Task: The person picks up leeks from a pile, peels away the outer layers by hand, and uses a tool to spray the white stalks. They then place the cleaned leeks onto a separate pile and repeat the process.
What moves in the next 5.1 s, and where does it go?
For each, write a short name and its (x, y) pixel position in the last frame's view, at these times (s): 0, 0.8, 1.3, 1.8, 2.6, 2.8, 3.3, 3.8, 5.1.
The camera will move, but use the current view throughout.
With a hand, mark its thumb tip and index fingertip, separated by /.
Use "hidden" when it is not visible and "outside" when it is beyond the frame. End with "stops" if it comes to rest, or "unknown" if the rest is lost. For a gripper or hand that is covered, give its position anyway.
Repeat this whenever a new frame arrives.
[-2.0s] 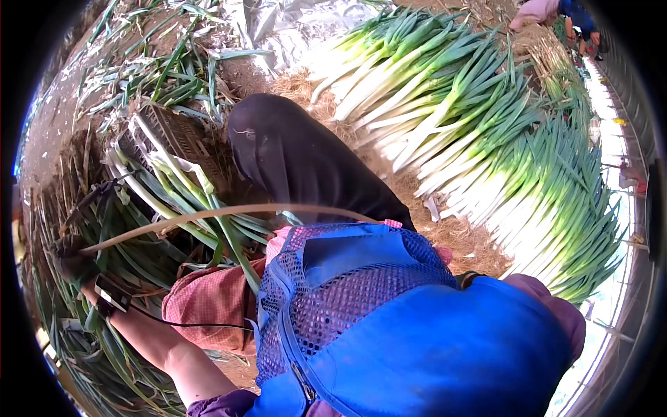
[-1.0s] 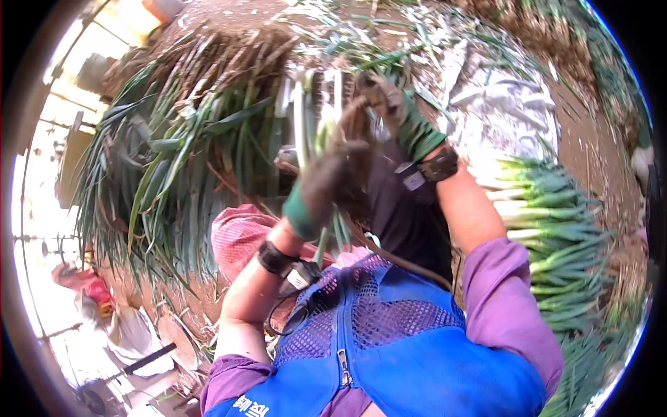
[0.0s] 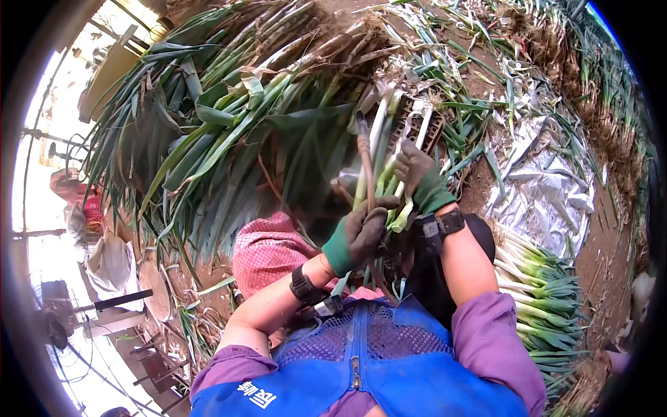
spray gun with hose: (363, 136) (389, 146) (406, 139) (455, 130) (417, 133) (399, 145) (385, 156) (372, 224) (378, 211)
small bunch of leeks: hidden hidden hidden (261, 23) (197, 66) (192, 59) (247, 108) (336, 197) (353, 199)
left hand: (381, 212)/(394, 203) (392, 267)/(390, 252) (273, 154)/(266, 154) outside (211, 61)/(194, 43) (211, 35)/(192, 26) (270, 66)/(263, 77) (345, 188)/(336, 179) (349, 174)/(354, 183)
right hand: (403, 145)/(402, 150) (396, 152)/(380, 150) (400, 148)/(385, 146) (448, 141)/(435, 138) (410, 147)/(407, 145) (391, 159)/(390, 157) (377, 168)/(375, 168) (372, 259)/(378, 234) (373, 237)/(381, 224)

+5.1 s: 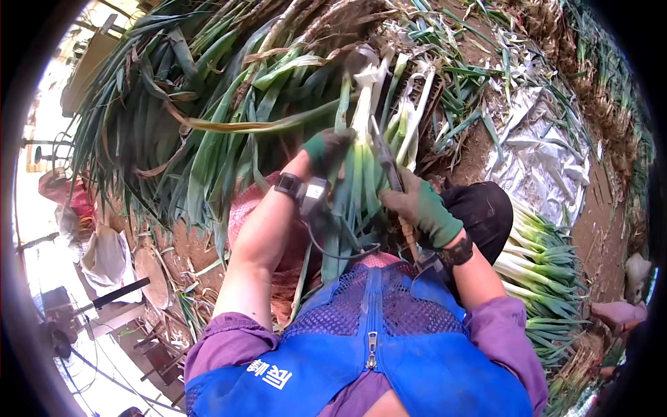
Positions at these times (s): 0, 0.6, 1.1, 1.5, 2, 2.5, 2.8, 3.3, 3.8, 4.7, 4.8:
spray gun with hose: (388, 167) (381, 179) (397, 168) (386, 134) (386, 114) (423, 121) (429, 141) (419, 133) (364, 158) (375, 168) (372, 172)
small bunch of leeks: (360, 156) (356, 153) (356, 142) (356, 146) (347, 144) (352, 133) (377, 143) stops
small bunch of leeks: hidden hidden hidden hidden (249, 77) (249, 77) (249, 77) (251, 75) (291, 111) (311, 95) (317, 103)
left hand: (353, 131)/(358, 140) (344, 128)/(327, 111) (363, 142)/(353, 136) (354, 165)/(363, 159) (360, 136)/(363, 142) (364, 118)/(367, 115) (350, 121)/(340, 104) (255, 92)/(241, 89) (253, 68)/(241, 57) (306, 94)/(297, 99) (305, 93)/(294, 99)
right hand: (384, 193)/(390, 181) (377, 200)/(385, 191) (388, 190)/(398, 173) (380, 154)/(390, 148) (379, 131)/(387, 128) (410, 136)/(413, 138) (419, 149)/(421, 150) (405, 149)/(412, 149) (363, 188)/(362, 169) (373, 208)/(373, 182) (372, 211)/(371, 185)

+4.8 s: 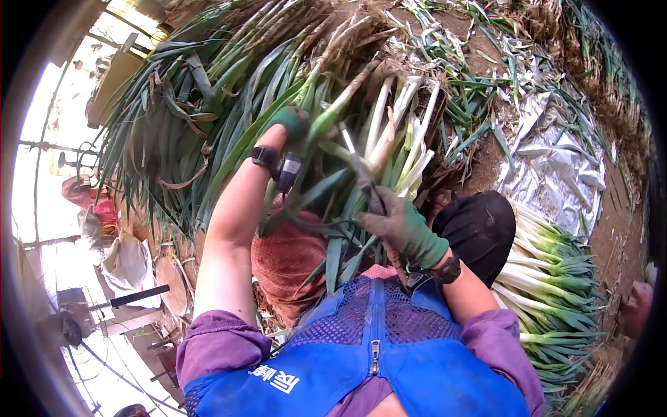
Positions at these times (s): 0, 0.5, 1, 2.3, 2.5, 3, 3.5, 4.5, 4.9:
spray gun with hose: (365, 182) (355, 189) (362, 163) (387, 150) (413, 137) (418, 144) (358, 187) (374, 108) (381, 111)
small bunch of leeks: (321, 123) (314, 121) (326, 126) (345, 145) (355, 152) (324, 171) stops
small bunch of leeks: hidden hidden (310, 89) (310, 89) (310, 89) (317, 99) (329, 137) (336, 154) (350, 148)
left hand: (312, 114)/(303, 120) (314, 130)/(307, 129) (329, 130)/(321, 136) (348, 164)/(352, 164) (349, 178)/(336, 175) (312, 121)/(298, 103) (330, 146)/(320, 127) (337, 168)/(337, 162) (345, 165)/(347, 158)
right hand: (363, 218)/(366, 196) (353, 218)/(356, 201) (358, 188)/(369, 174) (378, 165)/(382, 163) (405, 156)/(410, 163) (405, 163)/(412, 166) (357, 211)/(366, 205) (365, 122)/(379, 129) (372, 134)/(384, 139)

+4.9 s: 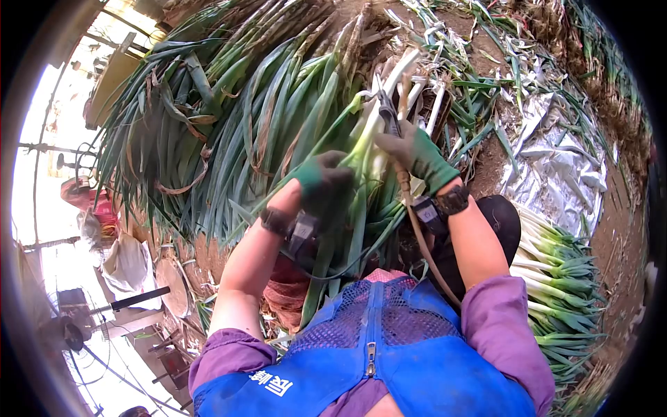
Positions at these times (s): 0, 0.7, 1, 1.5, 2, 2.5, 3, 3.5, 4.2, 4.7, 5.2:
spray gun with hose: (388, 115) (420, 141) (395, 152) (337, 167) (339, 117) (330, 100) (321, 155) (349, 110) (356, 122) (351, 138) (458, 124)
small bunch of leeks: (325, 81) (326, 86) (254, 97) (299, 117) (300, 120) (287, 122) (285, 121) (291, 114) (305, 147) (298, 149) (195, 124)
left hand: (350, 171)/(352, 163) (311, 111)/(304, 100) (244, 125)/(245, 123) (283, 136)/(283, 140) (291, 139)/(279, 145) (260, 143)/(273, 148) (274, 135)/(263, 116) (295, 134)/(286, 115) (305, 159)/(298, 151) (301, 159)/(298, 150) (206, 109)/(198, 115)
right hand: (379, 139)/(390, 144) (410, 161)/(412, 159) (392, 175)/(389, 169) (342, 199)/(344, 178) (335, 143)/(349, 142) (326, 120)/(340, 130) (321, 179)/(333, 176) (343, 139)/(356, 136) (347, 145)/(361, 147) (343, 161)/(359, 162) (444, 137)/(462, 140)

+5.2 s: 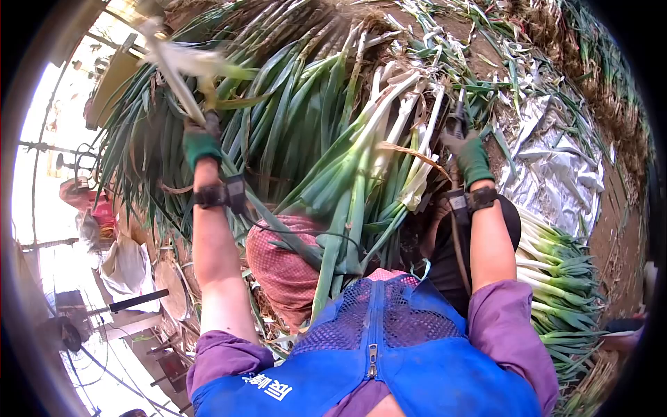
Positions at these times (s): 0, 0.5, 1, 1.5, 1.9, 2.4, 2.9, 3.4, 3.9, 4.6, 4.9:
small bunch of leeks: (360, 182) (360, 182) (380, 143) (324, 110) (186, 128) (158, 133) (152, 144) hidden (162, 115) hidden hidden
small bunch of leeks: (200, 123) (355, 140) (296, 109) (291, 118) (303, 118) (330, 130) (307, 130) (287, 126) (200, 84) (62, 145) (109, 118)
peeled leek skins: hidden hidden hidden hidden hidden hidden (369, 69) (626, 92) hidden hidden hidden
left hand: (211, 109)/(202, 115) (373, 149)/(356, 143) (309, 112)/(304, 113) (298, 117)/(300, 113) (317, 105)/(321, 107) (345, 147)/(364, 131) (307, 158)/(355, 141) (289, 129)/(313, 119) (190, 43)/(204, 41) unknown
right hand: (444, 138)/(461, 142) (416, 146)/(430, 137) (365, 151)/(374, 145) (356, 129)/(358, 125) (301, 149)/(309, 120) outside (348, 75)/(332, 79) unknown

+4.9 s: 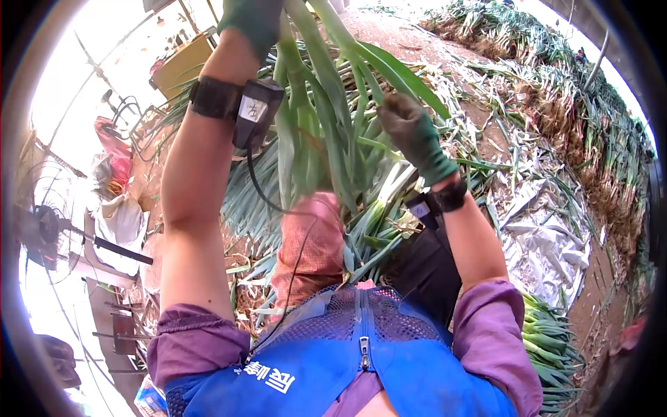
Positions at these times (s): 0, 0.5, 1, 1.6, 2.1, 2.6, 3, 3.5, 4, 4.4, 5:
small bunch of leeks: (313, 57) (307, 59) (298, 59) (228, 77) (268, 76) (221, 83) (208, 90) (248, 100) (195, 90) (280, 89) (466, 175)
right hand: (381, 110)/(377, 100) (326, 223)/(325, 218) (342, 127)/(357, 119) (444, 91)/(457, 81) (326, 126)/(332, 124) (368, 177)/(366, 177) (442, 96)/(450, 86) (306, 168)/(287, 167) (405, 200)/(413, 197) (435, 103)/(446, 70) (465, 252)/(478, 240)

